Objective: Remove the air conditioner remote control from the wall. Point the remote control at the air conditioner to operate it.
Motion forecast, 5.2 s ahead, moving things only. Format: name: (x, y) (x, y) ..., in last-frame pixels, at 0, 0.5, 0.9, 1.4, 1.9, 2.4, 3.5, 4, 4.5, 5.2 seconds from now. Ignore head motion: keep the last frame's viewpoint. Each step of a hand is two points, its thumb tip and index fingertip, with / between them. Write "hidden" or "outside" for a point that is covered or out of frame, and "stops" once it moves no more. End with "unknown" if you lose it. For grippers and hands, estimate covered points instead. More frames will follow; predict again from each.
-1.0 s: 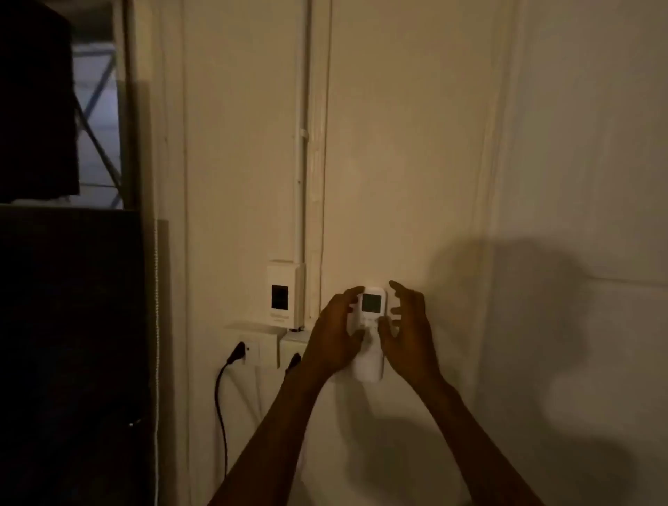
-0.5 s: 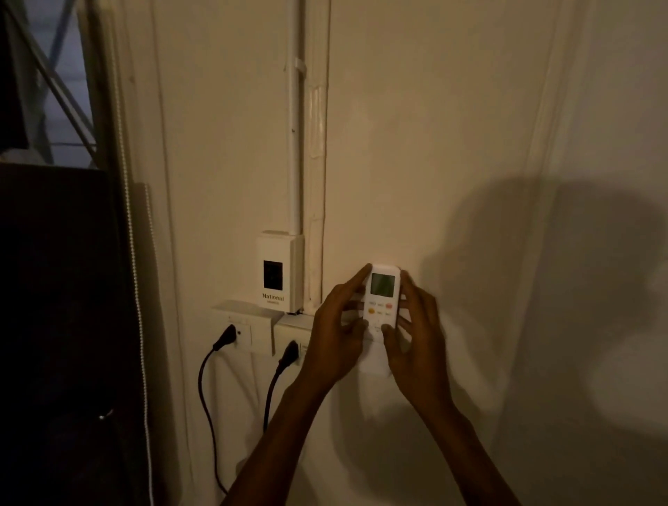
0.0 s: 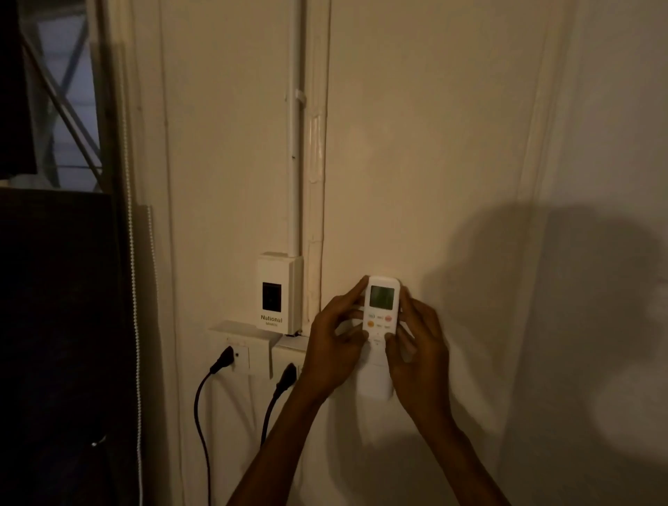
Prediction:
white air conditioner remote control: (379, 331) (353, 264) (217, 245) hidden hidden hidden hidden hidden hidden hidden
left hand: (363, 327)/(361, 282) (345, 261)/(335, 196) (214, 236)/(180, 131) unknown
right hand: (383, 330)/(401, 292) (360, 257)/(383, 209) (237, 241)/(259, 154) unknown

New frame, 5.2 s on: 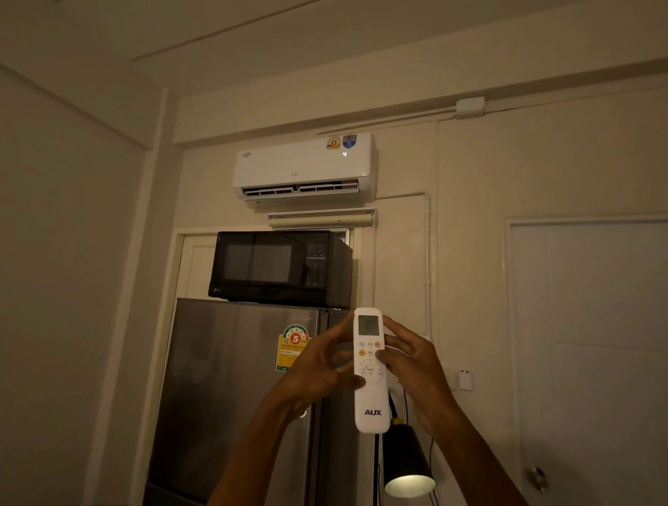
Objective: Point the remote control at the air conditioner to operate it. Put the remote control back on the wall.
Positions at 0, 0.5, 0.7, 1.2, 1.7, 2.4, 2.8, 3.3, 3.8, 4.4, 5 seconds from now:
white air conditioner remote control: (371, 368) (368, 362) (366, 359) (362, 356) (354, 353) (378, 341) (420, 335) (460, 342) (467, 340) (466, 358) (465, 364)
left hand: (366, 376)/(363, 315) (365, 370)/(360, 309) (362, 367)/(357, 308) (356, 366)/(351, 310) (347, 361)/(342, 306) (372, 349)/(371, 302) (416, 342)/(411, 304) (457, 350)/(453, 318) (466, 344)/(459, 320) (462, 359)/(457, 342) (463, 367)/(456, 351)
right hand: (378, 352)/(383, 316) (368, 358)/(381, 311) (365, 357)/(379, 309) (361, 355)/(374, 309) (355, 354)/(366, 308) (380, 340)/(389, 305) (421, 335)/(426, 306) (463, 343)/(466, 320) (467, 337)/(473, 323) (464, 357)/(472, 343) (467, 368)/(472, 353)

